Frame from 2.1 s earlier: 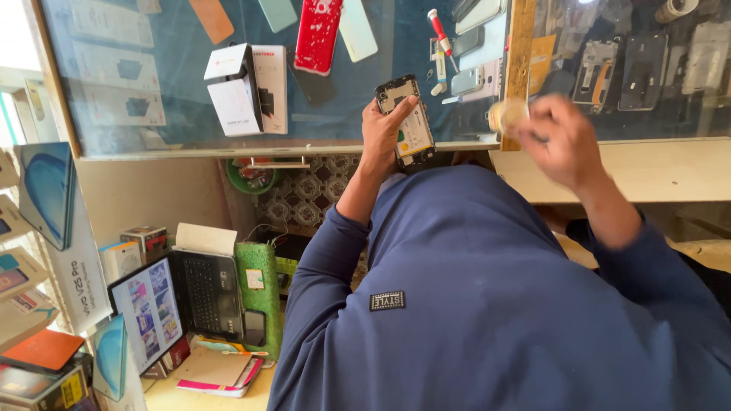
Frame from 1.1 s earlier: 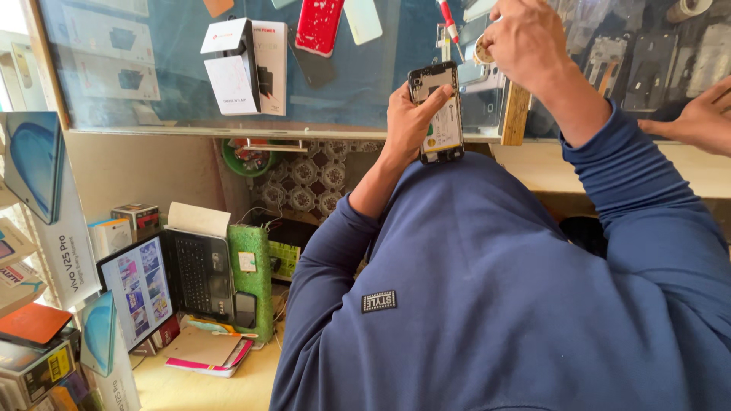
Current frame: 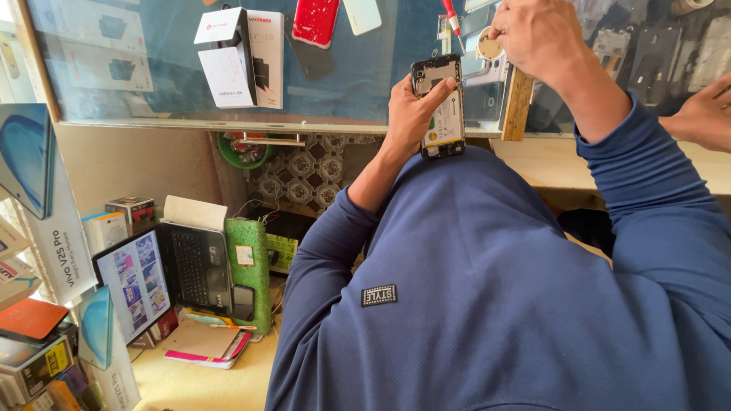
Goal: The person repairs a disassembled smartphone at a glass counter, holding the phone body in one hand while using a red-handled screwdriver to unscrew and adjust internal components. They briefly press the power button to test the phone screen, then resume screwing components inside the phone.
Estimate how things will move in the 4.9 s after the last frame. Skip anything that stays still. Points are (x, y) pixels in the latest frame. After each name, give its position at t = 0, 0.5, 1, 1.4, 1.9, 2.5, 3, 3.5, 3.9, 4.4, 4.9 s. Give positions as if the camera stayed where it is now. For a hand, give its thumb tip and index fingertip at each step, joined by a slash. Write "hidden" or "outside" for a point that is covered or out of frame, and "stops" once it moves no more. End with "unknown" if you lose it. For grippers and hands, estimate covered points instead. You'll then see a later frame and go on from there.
right hand: (499, 33)/(497, 38) (486, 38)/(481, 41) (492, 32)/(483, 43) (489, 29)/(482, 42) (488, 34)/(485, 48) (493, 31)/(487, 44) (495, 36)/(491, 47) (489, 42)/(498, 39) (492, 33)/(503, 33) (558, 33)/(552, 46) (540, 78)/(591, 33)

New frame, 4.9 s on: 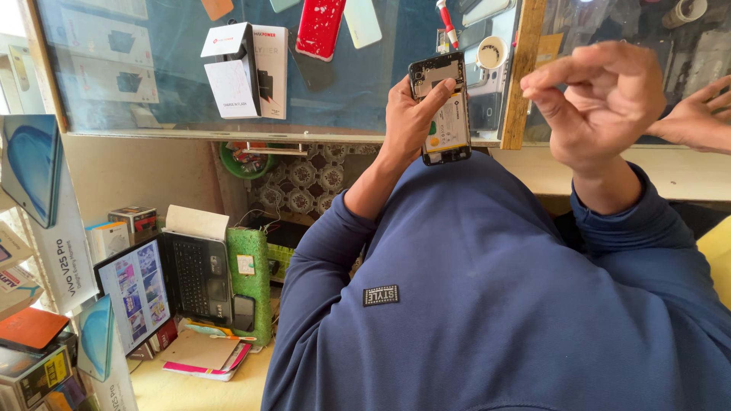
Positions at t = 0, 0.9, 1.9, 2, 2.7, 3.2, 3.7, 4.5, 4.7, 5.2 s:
disassembled smartphone: (441, 108) (450, 109) (457, 122) (457, 121) (463, 123) (467, 119) (468, 114) (464, 113) (462, 109) (450, 101)
left hand: (450, 84)/(450, 78) (462, 86)/(456, 76) (478, 93)/(462, 67) (478, 92)/(461, 66) (488, 95)/(471, 62) (487, 89)/(471, 55) (488, 79)/(478, 53) (489, 84)/(475, 55) (485, 78)/(474, 54) (465, 70)/(453, 58)
right hand: (537, 88)/(586, 45) (478, 92)/(527, 31) (494, 96)/(496, 17) (495, 93)/(496, 15) (506, 100)/(519, 7) (509, 95)/(520, 16) (510, 88)/(589, 5) (500, 89)/(550, 38) (501, 82)/(555, 27) (499, 82)/(539, 20)

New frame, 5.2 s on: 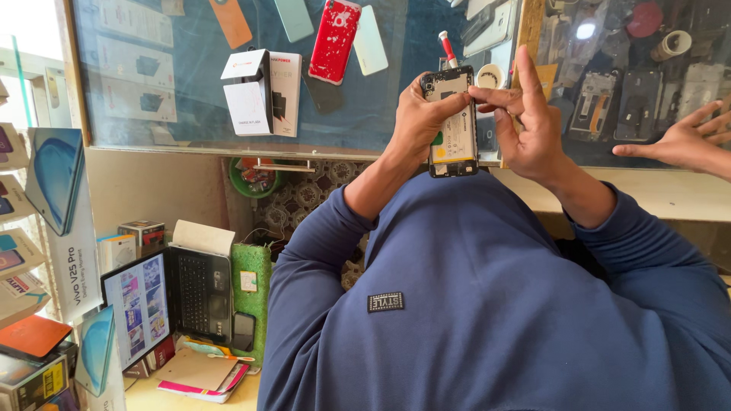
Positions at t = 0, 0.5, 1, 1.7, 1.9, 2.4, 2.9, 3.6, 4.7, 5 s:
disassembled smartphone: (451, 122) (406, 130) (426, 139) (431, 146) (432, 146) (432, 147) (433, 147) (435, 149) stops
red-handled screwdriver: (450, 54) (450, 51) (463, 18) (490, 69) (487, 72) (488, 72) (488, 77) (490, 80) stops
left hand: (465, 94)/(454, 83) (416, 105)/(402, 99) (438, 116)/(424, 106) (445, 123)/(432, 112) (446, 124)/(433, 112) (447, 123)/(434, 112) (445, 124)/(432, 114) (449, 126)/(435, 117) stops
right hand: (498, 104)/(532, 47) (455, 74)/(458, 63) (455, 26)/(465, 18) (479, 84)/(515, 17) (474, 90)/(511, 22) (475, 88)/(510, 22) (476, 94)/(512, 26) (478, 98)/(514, 32) stops

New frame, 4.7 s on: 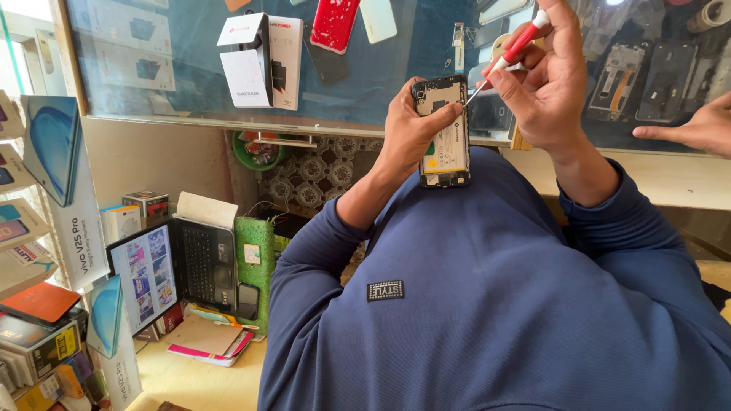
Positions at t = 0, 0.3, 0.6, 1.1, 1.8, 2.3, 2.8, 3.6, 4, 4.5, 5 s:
red-handled screwdriver: (508, 56) (508, 55) (507, 56) (507, 57) (505, 58) (504, 62) (495, 79) (500, 70) (502, 69) stops
right hand: (494, 73)/(539, 2) (493, 73)/(538, 4) (491, 74)/(538, 4) (489, 74)/(538, 1) (491, 73)/outside (484, 79)/(532, 3) (479, 94)/(512, 29) (482, 86)/(529, 14) (485, 84)/(532, 10) stops

